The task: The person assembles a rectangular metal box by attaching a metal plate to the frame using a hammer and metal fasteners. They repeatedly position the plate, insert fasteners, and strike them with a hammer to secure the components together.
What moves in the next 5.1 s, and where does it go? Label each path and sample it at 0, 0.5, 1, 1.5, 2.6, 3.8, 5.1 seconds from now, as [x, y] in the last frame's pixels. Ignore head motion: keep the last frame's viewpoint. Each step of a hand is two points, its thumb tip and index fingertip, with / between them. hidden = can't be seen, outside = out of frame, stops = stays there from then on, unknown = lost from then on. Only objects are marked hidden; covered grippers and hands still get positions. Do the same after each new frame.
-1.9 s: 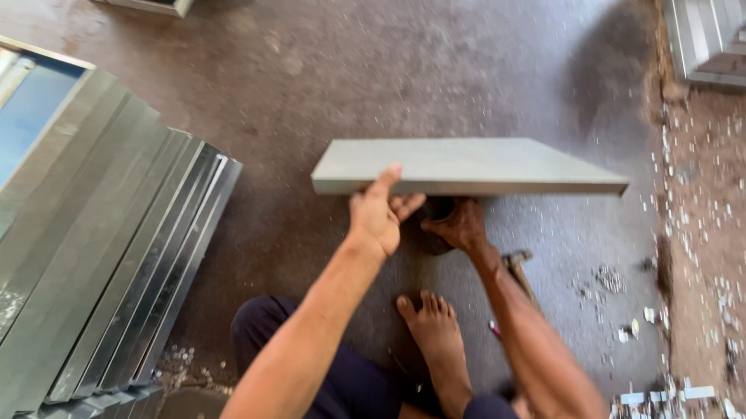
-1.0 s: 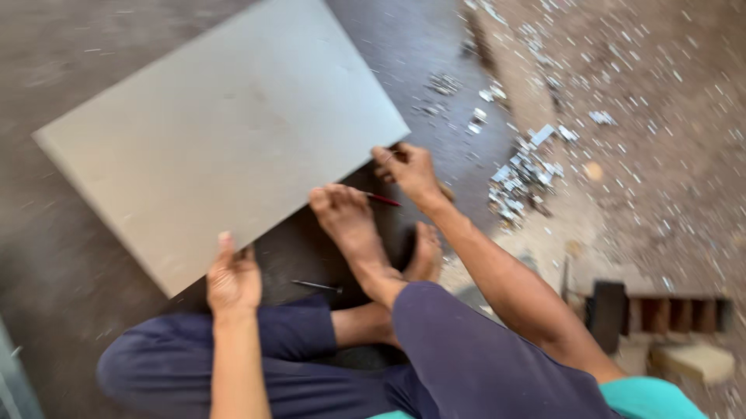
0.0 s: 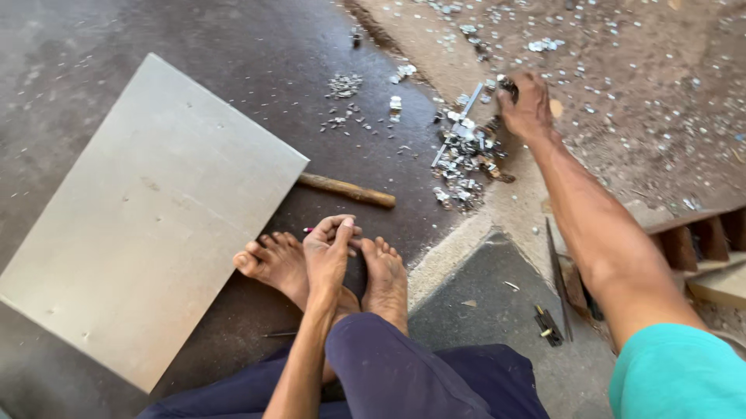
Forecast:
wooden-handled hammer: [332, 186] [332, 186] [332, 186] [332, 186] [435, 208] [455, 250] [455, 250]
sliding latch rod with hasp: [458, 122] [458, 122] [458, 122] [458, 122] [458, 122] hidden [464, 147]
left hand: [352, 223]/[356, 221] [352, 221]/[356, 218] [354, 220]/[358, 219] [376, 221]/[374, 206] [376, 180]/[366, 170] [383, 191]/[392, 203] [212, 251]/[198, 238]
right hand: [505, 91]/[507, 80] [419, 116]/[415, 107] [496, 181]/[502, 158] [464, 162]/[460, 159] [456, 246]/[453, 235] [371, 75]/[352, 55] [494, 156]/[506, 149]

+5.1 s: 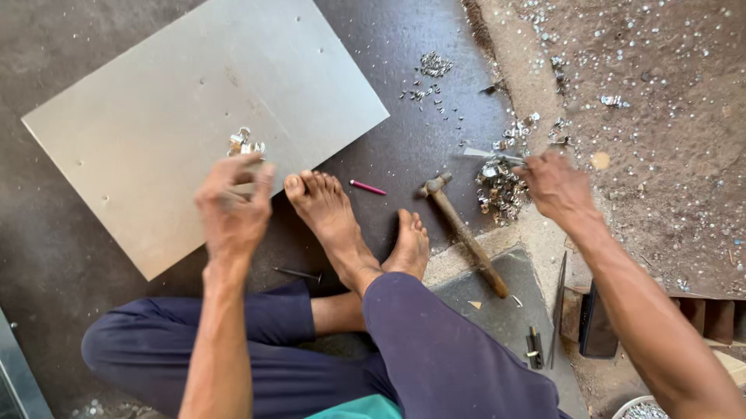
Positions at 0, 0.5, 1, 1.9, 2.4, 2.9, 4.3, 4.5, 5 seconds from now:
sliding latch rod with hasp: [499, 157] [502, 144] [383, 139] [301, 101] [332, 101] [290, 197] [268, 159] [262, 162] [258, 168]
small metal guide bracket: [239, 144] [239, 144] [239, 144] [265, 145] [329, 115] [304, 214] [279, 173] [286, 180] [287, 181]
small metal guide bracket: [252, 149] [252, 149] [252, 149] [252, 149] [252, 149] [268, 157] [274, 141] [255, 141] [250, 145]
left hand: [264, 169]/[254, 153] [482, 212]/[477, 189] [248, 167]/[241, 159] [258, 149]/[251, 140] [284, 141]/[268, 127] [255, 152]/[260, 149] [273, 218]/[270, 205] [258, 217]/[242, 203] [259, 193]/[249, 183]
right hand: [522, 173]/[533, 171] [547, 175]/[544, 168] [395, 172]/[394, 176] [310, 137]/[313, 134] [354, 116]/[348, 120] [321, 186]/[318, 193] [299, 174]/[292, 168] [293, 165]/[289, 157] [297, 170]/[275, 151]

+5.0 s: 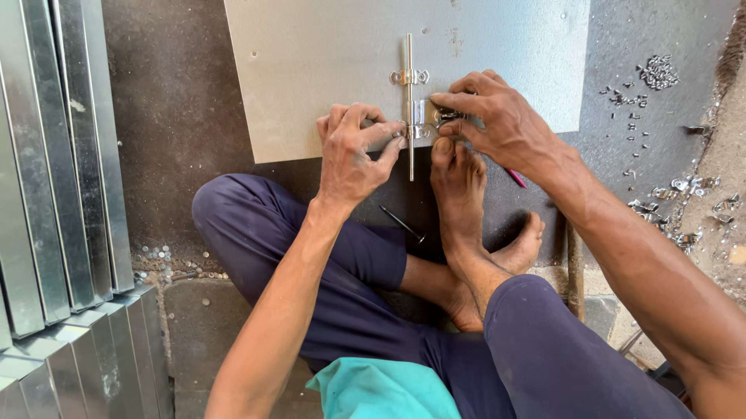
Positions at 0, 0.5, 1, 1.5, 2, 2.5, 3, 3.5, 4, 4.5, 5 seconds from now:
pink marker pen: [515, 177] [515, 177] [515, 177] [430, 140] [417, 138] [388, 142] [414, 48] [405, 48] [379, 57] [466, 90] [460, 110]
sliding latch rod with hasp: [413, 109] [412, 110] [404, 116] [403, 114] [399, 109] [398, 106] [400, 111] [401, 112] [399, 113] [398, 117] [412, 111]
small metal guide bracket: [410, 77] [412, 53] [400, 49] stops
left hand: [398, 138]/[396, 121] [408, 54]/[393, 38] [408, 128]/[399, 33] [407, 117]/[401, 30] [409, 115]/[402, 27] [408, 113]/[402, 28] [409, 118]/[405, 27] [408, 116]/[403, 31] [406, 110]/[403, 36] [408, 118]/[393, 26] [413, 101]/[391, 69]
right hand: [445, 131]/[434, 99] [449, 130]/[434, 98] [519, 184]/[528, 159] [429, 139]/[427, 126] [418, 137]/[417, 127] [395, 142]/[388, 129] [428, 46]/[425, 38] [414, 47]/[409, 40] [400, 58]/[395, 48] [472, 87]/[466, 80] [455, 117]/[447, 120]

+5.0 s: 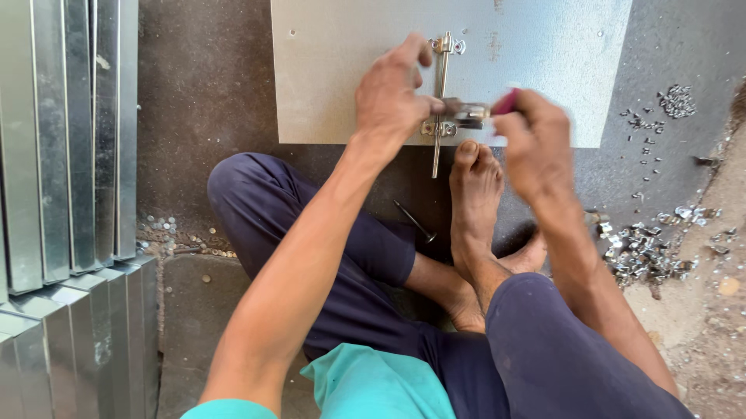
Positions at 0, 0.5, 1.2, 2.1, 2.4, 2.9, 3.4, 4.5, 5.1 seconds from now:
rectangular sheet metal panel: [445, 42] [445, 42] [445, 42] [445, 42] [445, 42] [431, 55] [455, 54] [466, 63] [489, 71]
wooden-handled hammer: [538, 269] [538, 269] [538, 269] [538, 269] [538, 269] [538, 269] [538, 269] [538, 269] [590, 254]
pink marker pen: [504, 105] [502, 121] [495, 115] [531, 132] [545, 139] [545, 139] [545, 139] hidden hidden
sliding latch rod with hasp: [443, 107] [430, 110] [426, 110] [421, 106] [374, 178] [396, 186] stops
small metal guide bracket: [448, 45] [448, 45] [448, 45] [427, 56] [431, 98] [436, 160] [436, 160] hidden hidden
small metal latch staple plate: [470, 116] [464, 114] [463, 111] [467, 115] [525, 151] [539, 146] [550, 143] stops
left hand: [442, 98]/[422, 65] [463, 124]/[460, 97] [458, 126]/[460, 103] [426, 111]/[432, 55] [402, 201]/[419, 175] [308, 113]/[324, 113] [346, 132]/[364, 136] [352, 132]/[366, 131] [398, 229]/[409, 225]
right hand: [486, 116]/[477, 119] [497, 123]/[497, 112] [482, 121]/[482, 112] [496, 152]/[511, 135] [525, 156]/[532, 155] [589, 106]/[574, 122] [588, 104]/[582, 120] [588, 124]/[583, 140] [568, 278]/[581, 282]

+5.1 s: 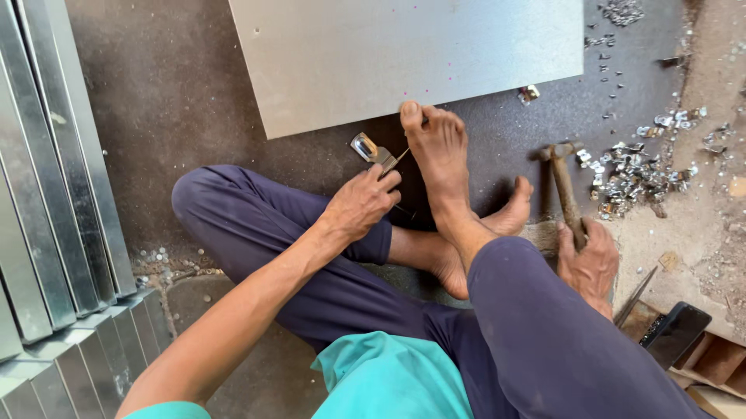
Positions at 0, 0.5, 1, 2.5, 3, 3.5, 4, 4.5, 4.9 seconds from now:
wooden-handled hammer: [567, 198] [529, 177] [534, 113] [518, 119] [613, 78] [655, 47] [555, 69] [640, 75] [626, 95]
large flat-headed nail punch: [402, 208] [390, 79] [410, 75] [415, 46] [461, 23] [461, 26] [462, 25] [468, 40] [468, 32]
left hand: [380, 204]/[390, 198] [392, 94]/[398, 79] [406, 89]/[409, 69] [424, 59]/[428, 39] [447, 49]/[453, 28] [449, 48]/[454, 32] [445, 42]/[450, 31] [451, 65]/[457, 45] [445, 62]/[448, 49]
right hand: [561, 230]/[576, 231] [540, 242]/[550, 206] [538, 194]/[533, 179] [532, 188]/[538, 176] [577, 174]/[575, 157] [591, 167]/[598, 129] [539, 160]/[536, 145] [590, 175]/[586, 161] [557, 168]/[557, 155]

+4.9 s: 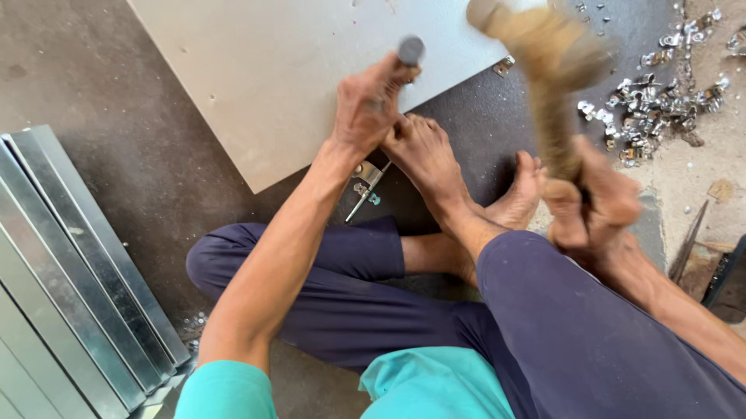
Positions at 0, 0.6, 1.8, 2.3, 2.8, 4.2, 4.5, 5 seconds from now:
rectangular sheet metal panel: [332, 41] [307, 68] [315, 58] stops
wooden-handled hammer: [554, 116] [555, 3] [444, 51] [483, 38] [406, 92] [559, 195] stops
large flat-headed nail punch: [410, 54] [118, 173] [299, 45] [321, 40] [319, 58] [371, 248] stops
small metal guide bracket: [367, 194] [367, 194] [367, 194] [367, 194] [367, 194] [367, 194] [350, 227] [374, 180]
left hand: [405, 81]/[404, 68] [158, 161]/[161, 153] [323, 65]/[323, 46] [341, 58]/[336, 43] [331, 61]/[332, 47] [350, 224]/[349, 207] [338, 233]/[338, 207] [370, 193]/[367, 181]
right hand: [535, 173]/[535, 158] [514, 66]/[536, 62] [430, 142]/[432, 118] [478, 137]/[479, 135] [461, 162]/[463, 135] [573, 47]/[578, 41] [587, 24]/[586, 13] [566, 15]/[569, 10]

